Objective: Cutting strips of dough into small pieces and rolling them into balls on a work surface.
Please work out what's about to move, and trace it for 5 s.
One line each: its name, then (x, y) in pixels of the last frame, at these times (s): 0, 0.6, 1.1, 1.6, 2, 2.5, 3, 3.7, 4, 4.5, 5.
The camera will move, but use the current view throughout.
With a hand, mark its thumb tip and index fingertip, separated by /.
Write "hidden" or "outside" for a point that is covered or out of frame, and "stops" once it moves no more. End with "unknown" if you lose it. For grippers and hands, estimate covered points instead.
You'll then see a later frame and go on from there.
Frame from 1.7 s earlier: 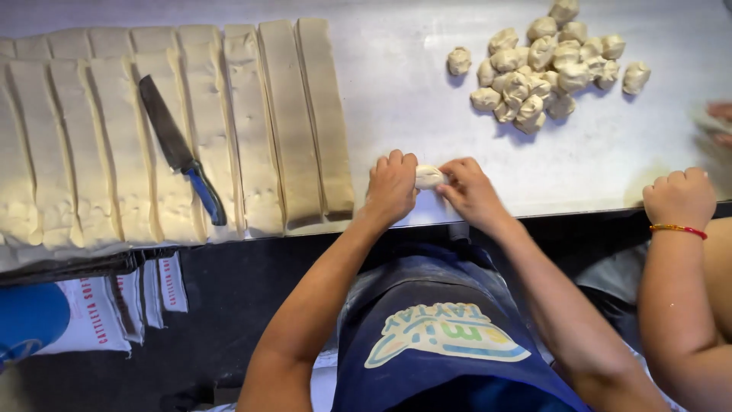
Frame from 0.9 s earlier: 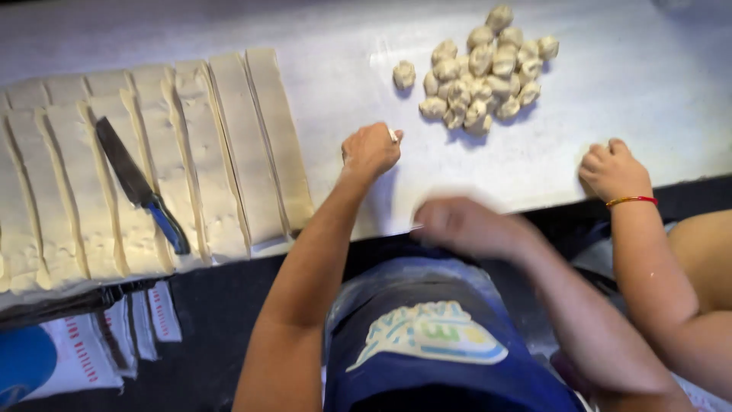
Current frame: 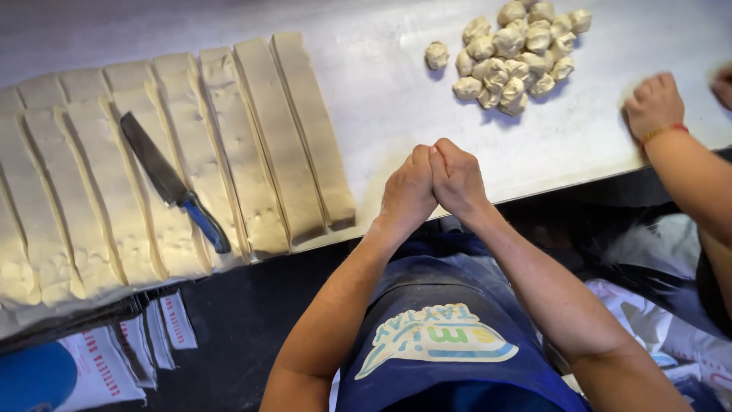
short dough piece: (435, 156) (406, 161) hidden hidden hidden hidden hidden hidden hidden hidden hidden
long dough strip: (244, 160) (244, 160) (244, 160) (255, 177) (256, 206) (277, 230) (409, 166) (403, 161) (388, 191) (397, 193) (400, 191)
left hand: (433, 181)/(429, 161) (434, 151)/(405, 166) (370, 235)/(369, 241) (159, 118)/(151, 97) (258, 93)/(246, 92) (91, 217)/(130, 194) (437, 176)/(432, 149) (424, 172)/(409, 163) (413, 209)/(400, 195) (460, 173)/(456, 146) (479, 188)/(457, 163)
right hand: (433, 149)/(434, 164) (521, 111)/(523, 75) (360, 203)/(355, 200) (209, 88)/(204, 78) (268, 146)/(270, 97) (323, 249)/(307, 218) (446, 191)/(443, 160) (440, 169)/(447, 143) (434, 174)/(430, 146) (459, 170)/(456, 145) (500, 178)/(514, 143)

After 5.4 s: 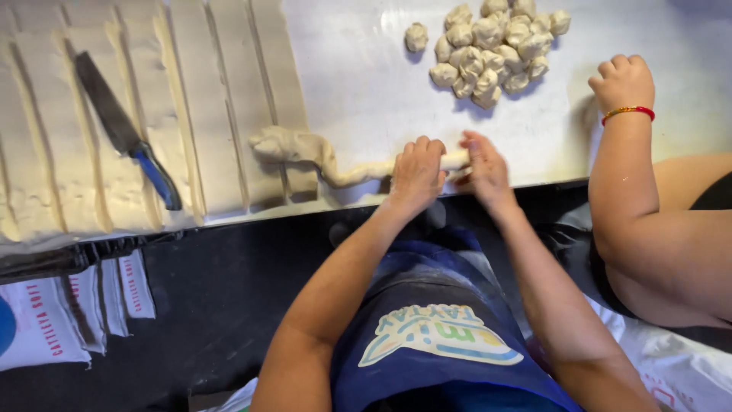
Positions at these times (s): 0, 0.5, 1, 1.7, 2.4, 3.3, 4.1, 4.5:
long dough strip: (360, 173) (351, 176) (346, 175) (330, 167) (326, 159) (327, 162) (327, 156) (340, 147)
small dough ball: hidden hidden hidden (435, 187) (519, 114) stops
small dough ball: hidden hidden hidden hidden (437, 219) (556, 92) stops
left hand: (443, 177)/(438, 158) (454, 160)/(446, 153) (425, 156)/(418, 141) (430, 130)/(411, 111) (416, 125)/(406, 125) (409, 150)/(393, 117) (412, 149)/(406, 120) (329, 130)/(308, 134)
right hand: (468, 143)/(464, 143) (457, 128)/(462, 144) (479, 81)/(484, 78) (431, 195)/(453, 203) (440, 175)/(434, 183) (431, 117)/(433, 106) (428, 145)/(444, 131) (365, 161)/(359, 142)

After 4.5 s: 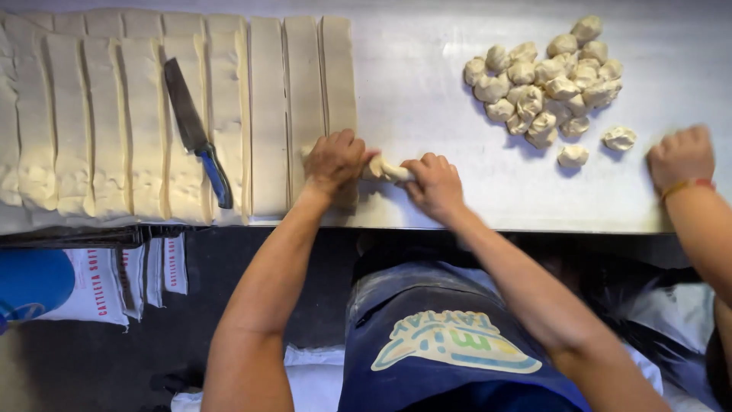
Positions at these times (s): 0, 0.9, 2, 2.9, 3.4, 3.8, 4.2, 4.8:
long dough strip: (383, 169) (453, 184) (426, 187) (403, 193) (415, 177) (387, 192) (376, 182) (374, 173)
left hand: (375, 153)/(355, 154) (439, 198)/(418, 168) (497, 180)/(490, 179) (470, 187)/(464, 182) (445, 181)/(439, 164) (448, 189)/(444, 172) (439, 176)/(448, 152) (440, 163)/(435, 156)
right hand: (405, 185)/(403, 166) (444, 214)/(442, 183) (509, 174)/(505, 180) (474, 158)/(478, 173) (507, 124)/(500, 123) (447, 150)/(452, 164) (435, 181)/(437, 179) (444, 138)/(448, 149)

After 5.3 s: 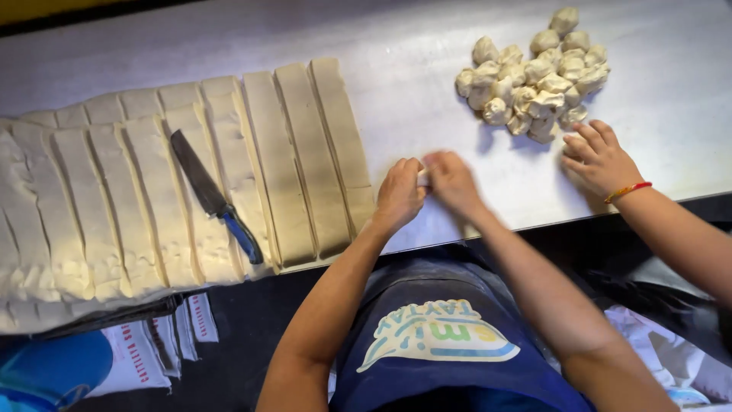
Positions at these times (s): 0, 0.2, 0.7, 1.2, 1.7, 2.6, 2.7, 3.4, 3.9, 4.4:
long dough strip: (423, 177) (416, 181) (398, 191) (424, 191) hidden hidden hidden hidden hidden hidden
long dough strip: (344, 149) (344, 149) (344, 149) (344, 149) (344, 149) (344, 149) (344, 149) (344, 149) (362, 159) (381, 158)
small dough ball: hidden hidden hidden hidden (440, 184) (419, 66) stops
left hand: (421, 190)/(417, 177) (431, 197)/(427, 176) (446, 221)/(439, 172) (429, 213)/(422, 187) (421, 160)/(415, 164) (385, 202)/(379, 170) (385, 195)/(381, 181) (371, 190)/(373, 212) (300, 225)/(308, 242) (262, 124)/(271, 122)
right hand: (439, 151)/(436, 153) (425, 160)/(430, 171) (457, 174)/(468, 137) (428, 176)/(429, 181) (437, 192)/(437, 201) (387, 167)/(387, 173) (382, 160)/(383, 170) (475, 149)/(477, 111) (322, 104)/(310, 81) (337, 82)/(337, 74)

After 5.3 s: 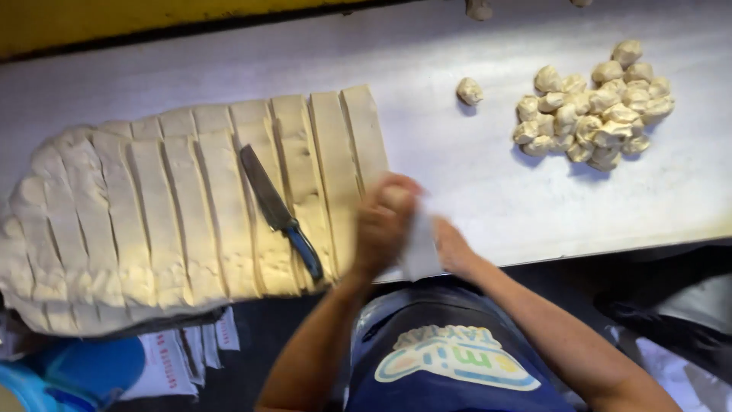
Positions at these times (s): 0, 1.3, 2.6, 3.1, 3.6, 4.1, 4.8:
long dough strip: (403, 212) (499, 223) (399, 223) (408, 225) (391, 228) (385, 231) (378, 230)
left hand: (405, 208)/(412, 205) (475, 215)/(446, 216) (463, 212)/(449, 189) (495, 238)/(489, 213) (491, 241)/(488, 219) (493, 215)/(475, 185) (469, 185)/(463, 184)
right hand: (418, 240)/(416, 224) (473, 222)/(485, 207) (471, 214)/(467, 190) (506, 229)/(510, 208) (490, 202)/(490, 213) (521, 252)/(515, 239) (488, 262)/(515, 264)

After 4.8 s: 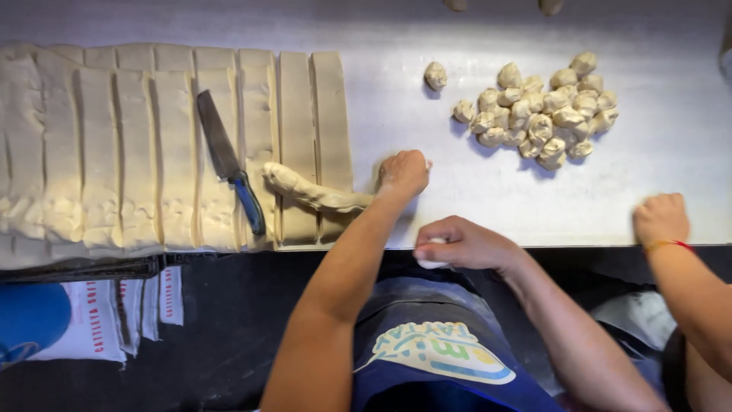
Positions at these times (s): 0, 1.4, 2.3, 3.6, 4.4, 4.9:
long dough strip: (337, 200) (326, 190) (320, 193) (419, 186) (388, 201) (386, 199)
left hand: (428, 162)/(423, 163) (409, 179)/(403, 177) (392, 169)/(383, 167) (415, 183)/(403, 155) (437, 212)/(439, 184) (446, 196)/(439, 169)
right hand: (427, 227)/(452, 232) (409, 181)/(417, 191) (385, 241)/(388, 246) (414, 209)/(417, 167) (451, 180)/(448, 195) (443, 253)/(440, 250)

